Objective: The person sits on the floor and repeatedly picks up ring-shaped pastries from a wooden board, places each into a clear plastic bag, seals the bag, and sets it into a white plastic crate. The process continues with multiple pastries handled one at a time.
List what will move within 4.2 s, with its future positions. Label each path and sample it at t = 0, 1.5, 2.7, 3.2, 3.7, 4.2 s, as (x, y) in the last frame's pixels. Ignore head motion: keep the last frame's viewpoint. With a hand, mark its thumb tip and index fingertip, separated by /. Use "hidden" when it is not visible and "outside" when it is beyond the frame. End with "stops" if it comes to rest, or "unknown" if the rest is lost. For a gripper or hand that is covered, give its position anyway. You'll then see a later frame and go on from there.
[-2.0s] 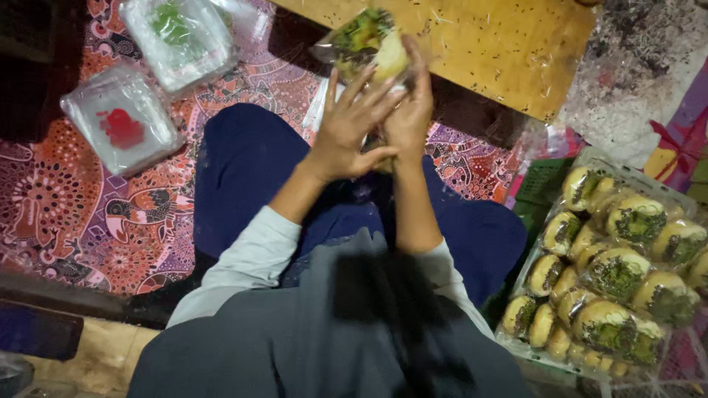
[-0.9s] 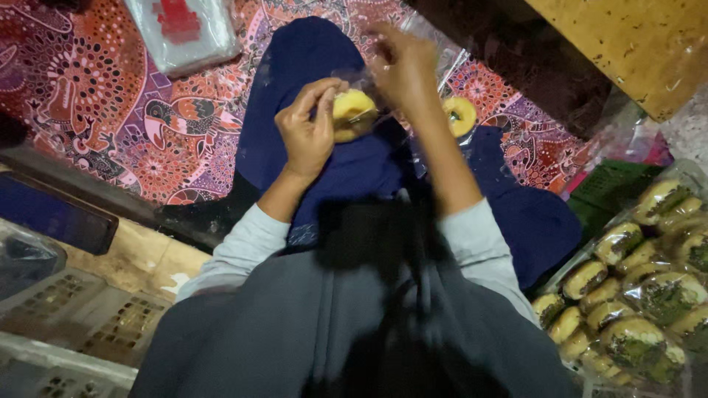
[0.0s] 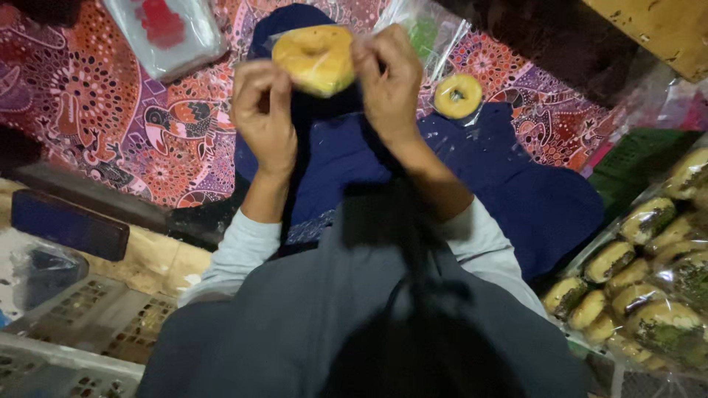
bagged ring pastry with green topping: (314, 60) (489, 92) stops
clear plastic bag with green print: (421, 36) (457, 26) (522, 37) (463, 70) (479, 58) (507, 24)
left hand: (283, 80)/(288, 91) outside outside (472, 12)/outside (482, 29)/(487, 22) outside
right hand: (360, 57)/(368, 67) (492, 16)/(489, 3) unknown

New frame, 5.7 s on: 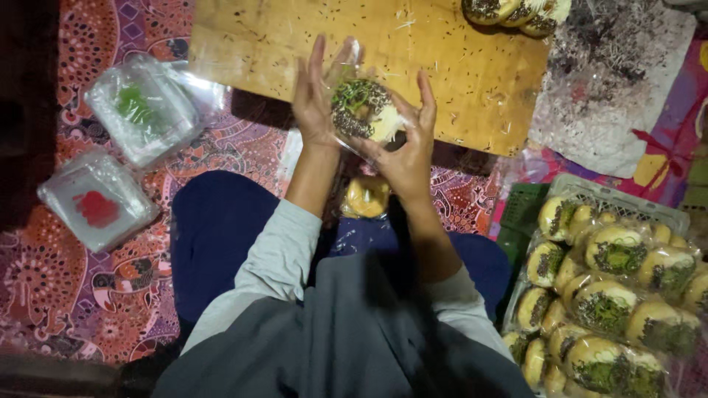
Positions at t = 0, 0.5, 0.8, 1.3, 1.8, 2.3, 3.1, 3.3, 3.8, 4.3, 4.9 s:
ring pastry with green and chocolate sprinkles: (366, 111) (366, 122) (356, 145) (207, 279) (195, 290) (184, 285) (195, 269) (207, 277) (217, 280) (212, 263) (287, 244)
clear plastic bag with green print: (361, 102) (365, 137) (356, 161) (206, 268) (190, 283) (182, 279) (196, 267) (208, 272) (216, 271) (211, 262) (285, 244)
left hand: (312, 70)/(327, 45) (373, 180)/(336, 147) (370, 214)/(369, 197) (200, 244)/(210, 236) (198, 249)/(202, 240) (193, 249)/(195, 238) (162, 249)/(165, 232) (164, 243)/(188, 234) (198, 247)/(206, 252) (185, 256)/(187, 273) (271, 249)/(268, 256)
right hand: (356, 138)/(388, 88) (356, 141)/(396, 100) (357, 155)/(388, 120) (232, 252)/(239, 242) (192, 255)/(169, 243) (201, 252)/(182, 238) (245, 245)/(238, 228) (246, 237)/(236, 230) (247, 243)/(247, 247) (259, 240)/(264, 244) (304, 222)/(304, 220)

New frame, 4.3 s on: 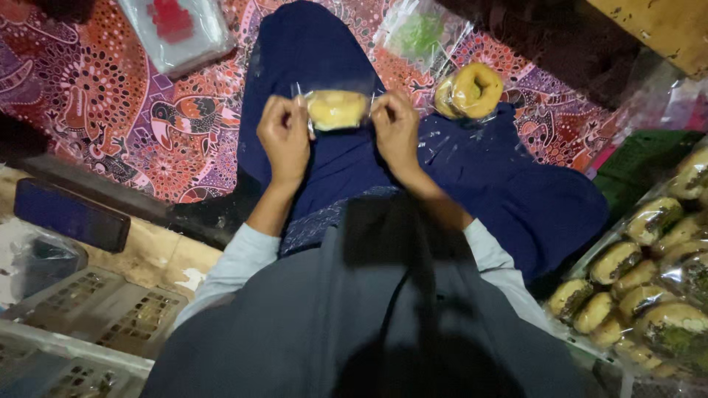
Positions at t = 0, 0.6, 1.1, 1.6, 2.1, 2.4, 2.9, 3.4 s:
bagged ring pastry with green topping: (477, 88) (477, 88) (503, 76) (545, 57) (609, 209) (679, 359) (635, 314) (701, 353)
bagged ring pastry with green topping: (450, 96) (450, 96) (450, 96) (450, 96) (450, 96) (471, 93) (508, 89) (655, 259)
ring pastry with green and chocolate sprinkles: (336, 109) (407, 116) (493, 90) (547, 93) (632, 230) (689, 368) (642, 323) (703, 361)
clear plastic bag with green print: (335, 107) (405, 114) (493, 90) (545, 95) (630, 229) (687, 368) (642, 323) (703, 361)
left hand: (301, 93)/(299, 114) (388, 115)/(382, 123) (488, 91)/(461, 76) (522, 92)/(520, 52) (534, 195)/(596, 168) (431, 98)/(483, 62) (510, 92)/(521, 74) (680, 224)/(658, 244)
right hand: (376, 102)/(378, 108) (416, 99)/(413, 96) (509, 77)/(515, 84) (547, 87)/(551, 75) (624, 237)/(612, 208) (698, 389)/(686, 367) (644, 324)/(636, 333) (650, 304)/(700, 310)

